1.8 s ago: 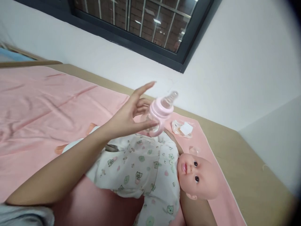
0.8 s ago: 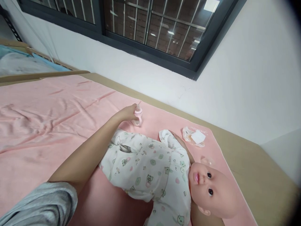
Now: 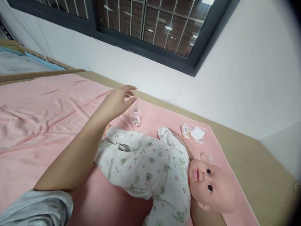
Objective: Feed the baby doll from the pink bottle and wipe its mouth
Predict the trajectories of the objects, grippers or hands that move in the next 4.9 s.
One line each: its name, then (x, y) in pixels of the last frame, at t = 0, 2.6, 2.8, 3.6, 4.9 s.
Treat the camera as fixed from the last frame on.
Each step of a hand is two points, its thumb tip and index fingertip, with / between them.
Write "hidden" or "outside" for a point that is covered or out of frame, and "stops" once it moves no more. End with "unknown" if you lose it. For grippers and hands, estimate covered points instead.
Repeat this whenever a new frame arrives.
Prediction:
baby doll in white pajamas: (154, 167) (152, 173) (154, 174) (152, 170) (154, 169)
white wipe: (198, 133) (198, 133) (198, 133) (198, 133) (213, 136)
left hand: (138, 98)/(137, 89) (221, 160)/(206, 171) (225, 166)/(209, 174) (222, 171)/(205, 176) (200, 154)/(197, 129)

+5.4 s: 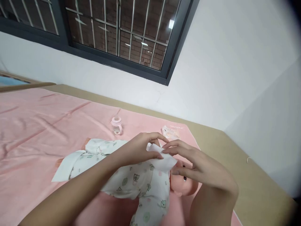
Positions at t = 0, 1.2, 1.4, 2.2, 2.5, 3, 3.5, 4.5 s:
white wipe: (161, 158) (166, 157) (171, 172) (175, 175) (174, 173) (173, 170) (173, 167) (174, 166)
left hand: (163, 158)/(168, 144) (169, 153)/(164, 153) (175, 169)/(173, 168) (171, 170)/(177, 176) (170, 168)/(176, 174) (169, 164)/(175, 169) (167, 162)/(175, 167) (161, 164)/(178, 166)
right hand: (173, 172)/(162, 157) (201, 132)/(208, 135) (205, 133)/(210, 135) (188, 144)/(191, 146) stops

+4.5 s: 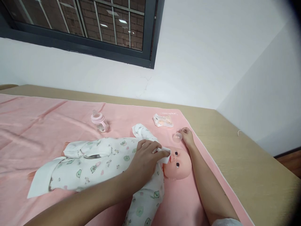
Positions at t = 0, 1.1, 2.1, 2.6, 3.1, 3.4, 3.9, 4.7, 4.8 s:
left hand: (150, 157)/(169, 155) (153, 158)/(170, 162) (152, 159)/(167, 164) (151, 157)/(165, 163) (149, 156)/(165, 159) (151, 155)/(162, 160) (154, 155)/(166, 156) (157, 158)/(171, 161) (157, 158)/(171, 162)

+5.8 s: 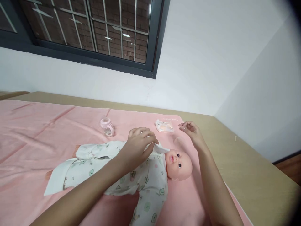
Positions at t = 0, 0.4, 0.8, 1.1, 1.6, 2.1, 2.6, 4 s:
pink baby bottle: (107, 127) (107, 127) (107, 127) (107, 127) (107, 127) (108, 127) (109, 127) (155, 142)
white wipe: (160, 149) (148, 142) (154, 139) (173, 134) (165, 123) (166, 125) stops
clear bottle cap: (179, 143) (179, 143) (179, 143) (179, 143) (179, 143) (179, 143) (178, 142) (168, 136)
left hand: (151, 143)/(158, 146) (144, 140)/(150, 137) (124, 123)/(129, 124) (93, 110)/(97, 110) (100, 122)/(97, 111) unknown
right hand: (182, 128)/(185, 128) (151, 148)/(155, 149) (162, 134)/(156, 134) (176, 129)/(171, 130) (170, 125)/(167, 121) (178, 129)/(178, 127) (176, 142)/(176, 137) (163, 148)/(169, 127)

